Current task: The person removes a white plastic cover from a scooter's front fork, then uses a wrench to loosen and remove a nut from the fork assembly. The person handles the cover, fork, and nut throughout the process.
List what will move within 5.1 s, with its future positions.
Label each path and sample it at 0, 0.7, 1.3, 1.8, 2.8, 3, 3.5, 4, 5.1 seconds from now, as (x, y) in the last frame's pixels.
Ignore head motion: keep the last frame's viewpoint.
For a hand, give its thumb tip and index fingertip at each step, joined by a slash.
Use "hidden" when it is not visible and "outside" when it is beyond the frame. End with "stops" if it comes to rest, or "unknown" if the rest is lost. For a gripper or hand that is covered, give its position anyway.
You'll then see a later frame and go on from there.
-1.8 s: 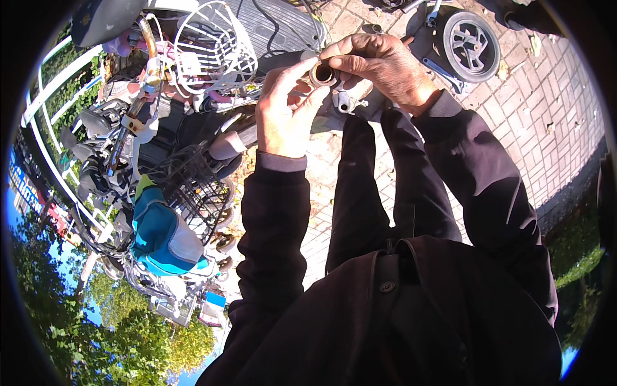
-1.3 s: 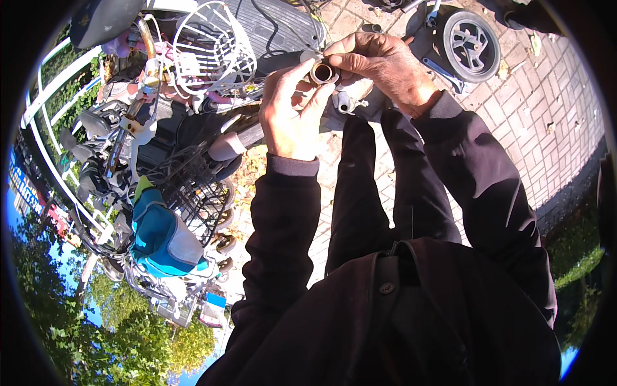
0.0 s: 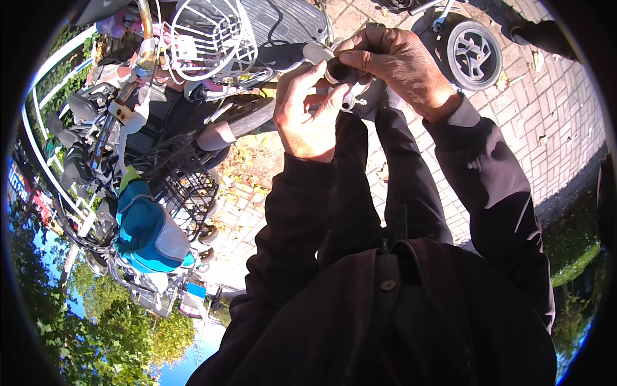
left hand: (346, 88)/(324, 64) (324, 76)/(319, 66) (318, 72)/(319, 62) (316, 71)/(325, 65) (322, 69)/(321, 54) (321, 71)/(320, 56) (318, 70)/(324, 62) (315, 65)/(322, 61) (264, 105)/(277, 94)
right hand: (344, 57)/(338, 56) (348, 56)/(339, 58) (350, 55)/(342, 56) (348, 55)/(342, 58) (352, 62)/(341, 51) (354, 61)/(345, 50) (350, 67)/(342, 64) (341, 66)/(337, 65) (398, 55)/(394, 50)

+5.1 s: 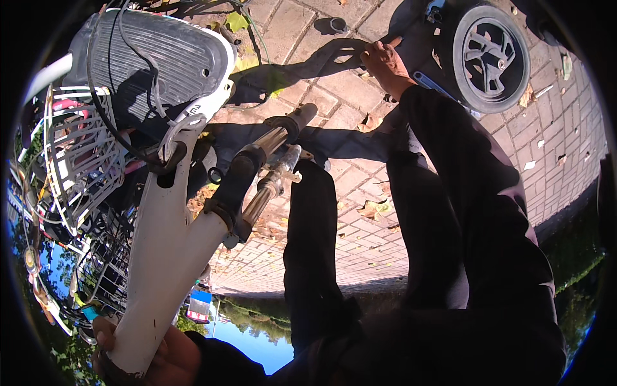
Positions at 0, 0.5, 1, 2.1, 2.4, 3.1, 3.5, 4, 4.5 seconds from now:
rusty metal tube: (386, 49) (427, 91) (437, 164) hidden (55, 291) (83, 299) (79, 301) (101, 272) (116, 253)
left hand: (104, 358)/(104, 340) (106, 351)/(88, 331) (105, 308)/(95, 260) (134, 294)/(125, 255) (129, 301)/(113, 271) (136, 330)/(120, 290) (148, 316)/(133, 289) (153, 330)/(114, 287) (139, 343)/(101, 301)
right hand: (374, 63)/(367, 55) (435, 75)/(432, 73) (493, 176)/(458, 138) unknown

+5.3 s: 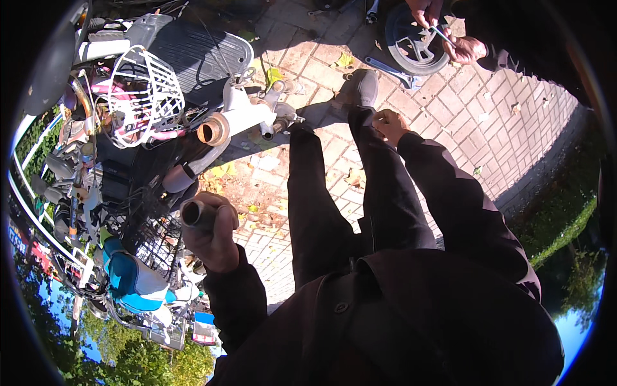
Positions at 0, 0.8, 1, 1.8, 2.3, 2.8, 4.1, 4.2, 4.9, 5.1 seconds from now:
rusty metal tube: (198, 214) (294, 195) (295, 191) (306, 198) (217, 162) (196, 138) (233, 176) stops
dark metal lock nut: hidden hidden (350, 76) (222, 123) (220, 120) (218, 123) (220, 119) (221, 118) (216, 123) (214, 126)
left hand: (224, 211)/(217, 202) (294, 193)/(292, 195) (296, 192)/(293, 192) (310, 204)/(300, 196) (231, 155)/(226, 144) (211, 128)/(215, 125) (235, 164)/(236, 156) (235, 164)/(237, 156) (231, 164)/(234, 154) (224, 164)/(231, 153)
right hand: (372, 124)/(372, 120) (351, 81)/(349, 78) (348, 84)/(350, 78) (242, 141)/(228, 108) (235, 132)/(217, 106) (225, 143)/(222, 106) (232, 134)/(226, 100) (231, 131)/(226, 97) (225, 142)/(223, 106) (220, 141)/(220, 103)

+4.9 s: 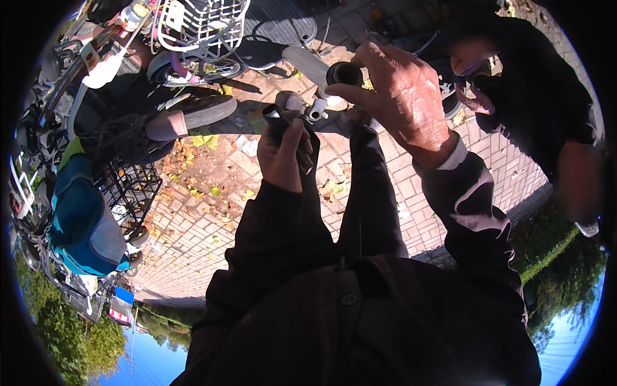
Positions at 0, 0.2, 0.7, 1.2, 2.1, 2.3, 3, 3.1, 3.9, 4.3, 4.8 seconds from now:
rusty metal tube: (287, 135) (285, 134) (285, 131) (287, 131) (290, 131) (290, 131) (295, 133) (293, 133) (297, 140) stops
left hand: (296, 122)/(296, 114) (289, 119)/(294, 112) (256, 109)/(287, 104) (252, 107)/(283, 103) (256, 108)/(286, 103) (258, 108)/(286, 105) (266, 112)/(293, 108) (266, 111)/(291, 107) (270, 116)/(295, 113) stops
right hand: (337, 95)/(360, 66) (337, 92)/(362, 61) (339, 96)/(344, 58) (335, 97)/(364, 66) (344, 96)/(366, 66) (346, 95)/(346, 59) (336, 99)/(365, 71) (351, 104)/(361, 75) (360, 125)/(353, 90) (348, 123)/(355, 81) (340, 97)/(371, 73)

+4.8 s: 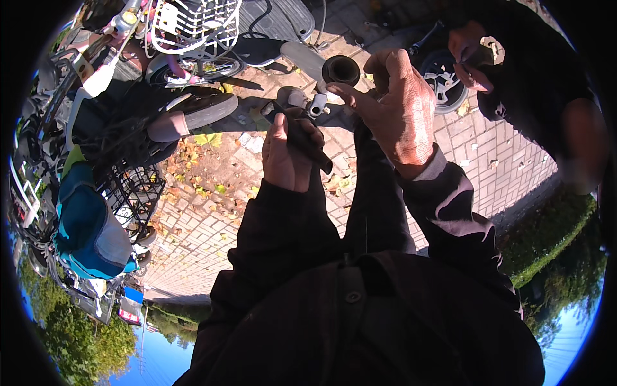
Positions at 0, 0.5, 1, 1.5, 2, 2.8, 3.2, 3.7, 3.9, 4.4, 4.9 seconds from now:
rusty metal tube: (299, 138) (298, 137) (291, 133) (295, 134) (292, 133) (288, 131) (282, 119) (261, 105) (257, 93) (249, 61) (268, 31)
left hand: (272, 115)/(297, 110) (271, 116)/(295, 109) (267, 113)/(290, 107) (268, 112)/(292, 106) (266, 113)/(289, 106) (256, 111)/(285, 103) (240, 102)/(282, 90) (206, 94)/(255, 68) (198, 82)/(248, 54) (162, 54)/(226, 9) (204, 8)/outside
right hand: (337, 91)/(368, 65) (326, 96)/(361, 64) (327, 97)/(350, 53) (329, 91)/(354, 47) (327, 91)/(357, 53) (322, 89)/(356, 51) (331, 87)/(355, 53) (331, 93)/(348, 57) (329, 89)/(358, 53) (331, 91)/(357, 54) (333, 97)/(356, 53)

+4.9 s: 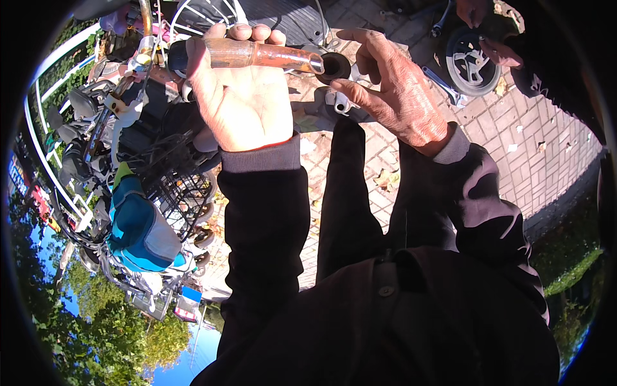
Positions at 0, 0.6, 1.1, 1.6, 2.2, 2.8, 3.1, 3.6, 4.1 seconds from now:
rusty metal tube: (243, 55) (276, 42) (297, 42) (300, 50) (313, 57) (332, 63) (335, 64) (328, 66) (328, 71)
left hand: (184, 55)/(217, 29) (262, 17)/(280, 21) (327, 35)/(328, 35) (341, 44)/(345, 45) (356, 58)/(341, 43) (327, 12)/(314, 47) (316, 9)/(314, 45) (297, 11)/(292, 58) (321, 14)/(306, 41)
right hand: (332, 94)/(346, 48) (333, 84)/(330, 51) (334, 82)/(332, 53) (335, 86)/(333, 56) (350, 84)/(348, 45) (318, 88)/(323, 54) (315, 89)/(325, 57) (338, 98)/(340, 40) (345, 90)/(323, 63)

